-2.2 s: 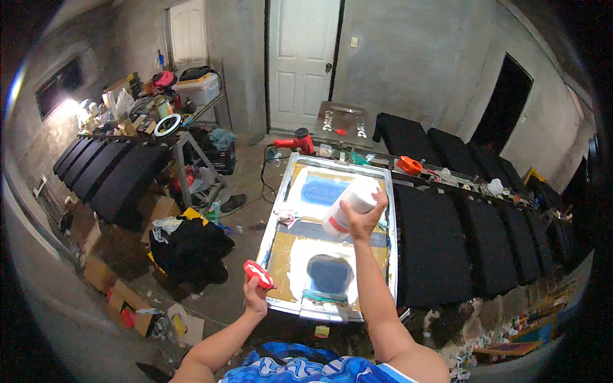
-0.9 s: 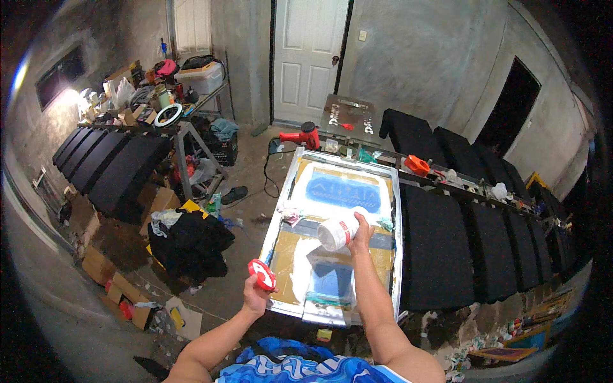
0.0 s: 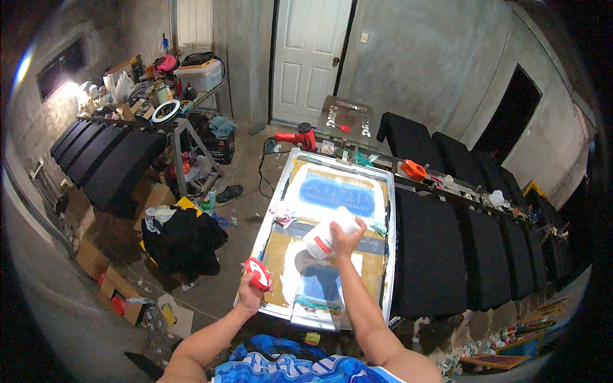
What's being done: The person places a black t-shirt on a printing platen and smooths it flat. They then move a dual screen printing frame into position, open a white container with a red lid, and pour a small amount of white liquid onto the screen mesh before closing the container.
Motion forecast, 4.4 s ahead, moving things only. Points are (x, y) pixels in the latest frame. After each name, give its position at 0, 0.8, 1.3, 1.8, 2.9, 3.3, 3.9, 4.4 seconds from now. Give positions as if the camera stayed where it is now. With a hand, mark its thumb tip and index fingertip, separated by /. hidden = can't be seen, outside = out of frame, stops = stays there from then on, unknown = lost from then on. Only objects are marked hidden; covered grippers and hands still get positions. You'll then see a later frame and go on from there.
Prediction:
white plastic container: (330, 233) (332, 238) (352, 244) (343, 245) (379, 268) (407, 332) outside outside
red lid: (258, 274) (270, 277) (281, 269) (312, 258) (347, 255) (384, 310) (404, 360) (434, 379)
left hand: (249, 271)/(262, 266) (259, 274)/(272, 269) (274, 265)/(283, 264) (303, 246)/(318, 247) (345, 244)/(352, 240) (384, 294)/(391, 295) (411, 347)/(405, 357) (431, 370)/(439, 360)
right hand: (332, 222)/(355, 217) (335, 226)/(357, 223) (369, 231)/(373, 232) (361, 234)/(366, 230) (396, 279)/(409, 268) (402, 343)/(427, 329) outside outside

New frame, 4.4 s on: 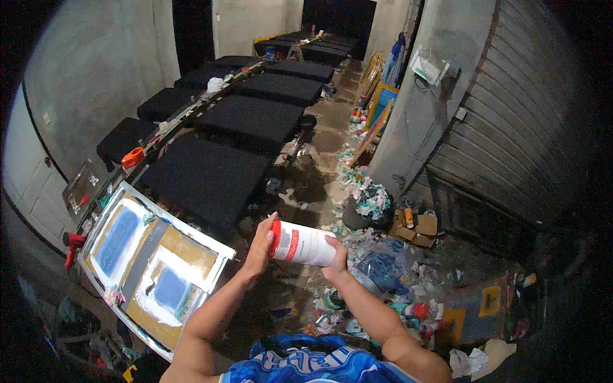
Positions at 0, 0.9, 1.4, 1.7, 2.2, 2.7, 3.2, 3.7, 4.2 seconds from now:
white plastic container: (304, 244) (324, 255) (360, 267) (371, 276) (383, 288) (399, 305) (404, 314) hidden hidden
red lid: (274, 238) (301, 243) (343, 250) (367, 263) (390, 284) (403, 300) (408, 309) hidden hidden
left hand: (271, 233)/(275, 215) (303, 260)/(304, 229) (335, 269)/(340, 236) (349, 277)/(363, 244) (380, 288)/(396, 261) (346, 291)/(351, 279) (343, 289)/(345, 278) (256, 296)/(252, 284) (141, 331)/(135, 330)
right hand: (328, 238)/(322, 230) (343, 247)/(323, 247) (368, 264)/(350, 261) (356, 287)/(372, 263) (373, 291)/(387, 282) (393, 301)/(405, 297) (386, 296)/(398, 291) (276, 276)/(283, 272) (182, 299)/(182, 289)

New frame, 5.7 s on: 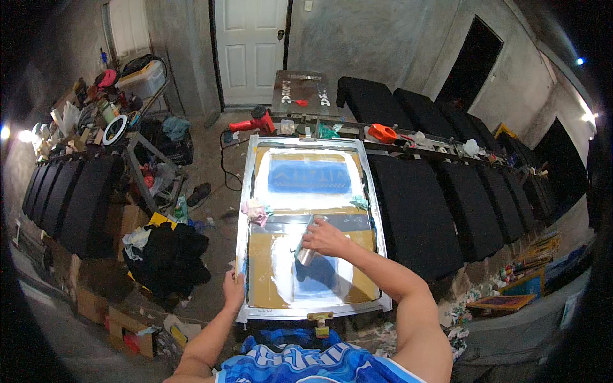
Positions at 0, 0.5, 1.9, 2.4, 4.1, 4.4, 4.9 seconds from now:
dual screen printing frame: (308, 225) (309, 224) (310, 224) (314, 227) (210, 302) (126, 306) (87, 305)
metal-handled squeegee: (309, 244) (341, 240) (317, 307) (170, 322) stops
left hand: (242, 275)/(237, 271) (242, 273)/(238, 271) (242, 275)/(238, 273) (245, 284)/(245, 294) (174, 381)/(178, 381) (115, 375)/(116, 371) (89, 367)/(91, 366)
right hand: (312, 245)/(312, 246) (352, 243)/(347, 241) (329, 323)/(321, 310) (387, 277)/(386, 280) (326, 340)/(327, 346) (228, 353)/(232, 361) (148, 342)/(152, 342)

